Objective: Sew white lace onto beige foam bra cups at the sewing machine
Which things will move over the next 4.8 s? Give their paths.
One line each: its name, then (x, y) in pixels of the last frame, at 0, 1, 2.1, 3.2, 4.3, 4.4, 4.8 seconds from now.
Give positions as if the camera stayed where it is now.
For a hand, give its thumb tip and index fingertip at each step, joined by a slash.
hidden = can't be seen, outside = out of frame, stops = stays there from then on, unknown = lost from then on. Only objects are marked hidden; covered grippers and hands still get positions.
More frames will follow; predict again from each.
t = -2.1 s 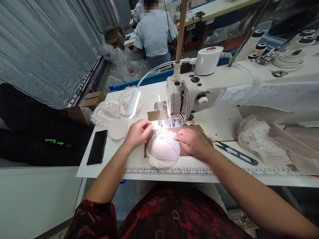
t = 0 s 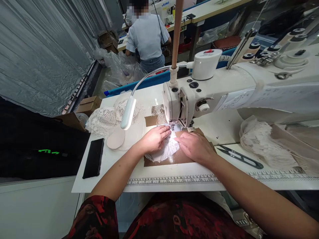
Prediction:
beige foam bra cup with white lace: (163, 145) (159, 143) (159, 142) (160, 143) (157, 130) stops
left hand: (164, 140)/(171, 132) (166, 146)/(168, 147) (169, 151)/(176, 149) (167, 148)/(175, 142) (166, 136)/(172, 132) (166, 135)/(172, 131) (164, 133)/(170, 128)
right hand: (181, 141)/(176, 142) (182, 151)/(175, 152) (186, 147)/(178, 149) (182, 147)/(178, 149) (182, 138)/(173, 134) stops

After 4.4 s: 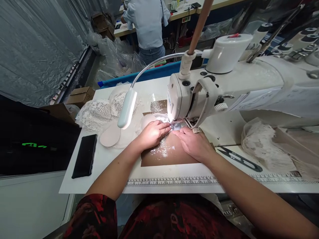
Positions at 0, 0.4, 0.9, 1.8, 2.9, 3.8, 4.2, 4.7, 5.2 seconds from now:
beige foam bra cup with white lace: (156, 126) (155, 125) (161, 143) (161, 141) (160, 135) (158, 129) stops
left hand: (166, 133)/(172, 129) (164, 131)/(170, 126) (166, 139)/(162, 139) (169, 138)/(172, 131) (172, 139)/(175, 133) (169, 137)/(172, 131) (170, 143)/(173, 137) (171, 141)/(174, 135) (170, 141)/(171, 136)

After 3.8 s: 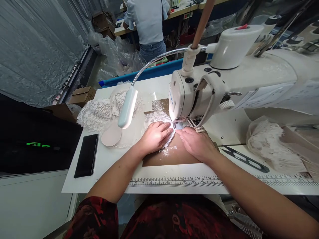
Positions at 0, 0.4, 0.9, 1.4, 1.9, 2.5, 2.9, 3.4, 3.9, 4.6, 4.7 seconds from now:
beige foam bra cup with white lace: (159, 129) (159, 127) (160, 129) (160, 128) (160, 128) (160, 126) (159, 123) (154, 117) (144, 120) stops
left hand: (171, 136)/(174, 130) (172, 142)/(175, 136) (173, 141)/(176, 134) (172, 140)/(173, 135) (173, 139)/(173, 137) (173, 143)/(175, 138) (170, 136)/(172, 133) (164, 129)/(166, 123) (144, 122)/(138, 113) (109, 146)/(106, 141) (110, 145)/(102, 138)

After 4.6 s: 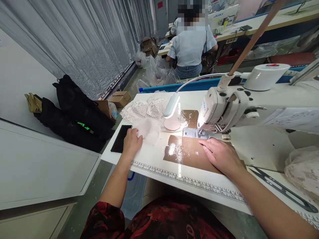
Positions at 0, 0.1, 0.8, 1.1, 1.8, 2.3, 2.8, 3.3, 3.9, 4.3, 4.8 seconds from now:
beige foam bra cup with white lace: (143, 130) (144, 129) (183, 161) (197, 154) (194, 152) (190, 154) (187, 150) (185, 146) (184, 145) stops
left hand: (140, 135)/(139, 131) (141, 134)/(137, 127) (174, 148)/(172, 146) (193, 141)/(189, 130) (199, 149)/(200, 147) (198, 148)/(202, 140) (194, 144)/(199, 137) (198, 153)/(201, 144) (196, 149)/(199, 140) (195, 147)/(202, 141) (195, 144)/(202, 139)
right hand: (206, 146)/(199, 142) (206, 146)/(200, 142) (208, 144)/(200, 142) (211, 143)/(204, 144) (204, 149)/(201, 151) (205, 145)/(203, 146) (205, 143)/(202, 142) (212, 143)/(203, 141) (209, 145)/(201, 142) stops

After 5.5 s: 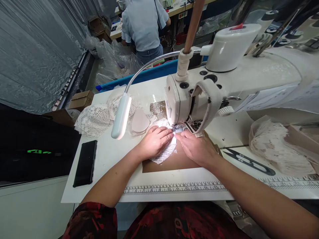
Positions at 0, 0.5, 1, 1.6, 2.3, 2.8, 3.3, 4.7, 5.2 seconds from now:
beige foam bra cup with white lace: (161, 141) (159, 137) (159, 133) stops
left hand: (169, 141)/(175, 135) (169, 139)/(173, 130) (170, 142)/(165, 141) (169, 145)/(169, 139) (170, 148)/(172, 136) (164, 147)/(172, 141) (165, 147)/(174, 143) (168, 143)/(174, 136) (167, 142)/(173, 135)
right hand: (185, 140)/(176, 139) (184, 139)/(175, 136) (185, 138)/(176, 137) (184, 142)/(175, 139) (186, 140)/(177, 136) (186, 147)/(175, 144) (187, 148)/(175, 147) (184, 148)/(175, 147) (185, 146)/(176, 145)

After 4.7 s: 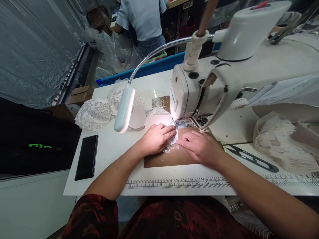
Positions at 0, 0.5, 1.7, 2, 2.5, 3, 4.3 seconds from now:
beige foam bra cup with white lace: (160, 129) (161, 129) (163, 139) (163, 138) (163, 139) (163, 139) (158, 132)
left hand: (170, 139)/(176, 132) (169, 138)/(176, 131) (171, 141)/(170, 133) (175, 140)/(176, 132) (174, 145)/(178, 133) (176, 146)/(178, 132) (169, 137)/(176, 133)
right hand: (186, 144)/(177, 143) (188, 142)/(178, 141) (191, 137)/(179, 133) (189, 139)/(180, 138) (184, 144)/(186, 147) (185, 144)/(187, 148) (185, 143)/(180, 141)

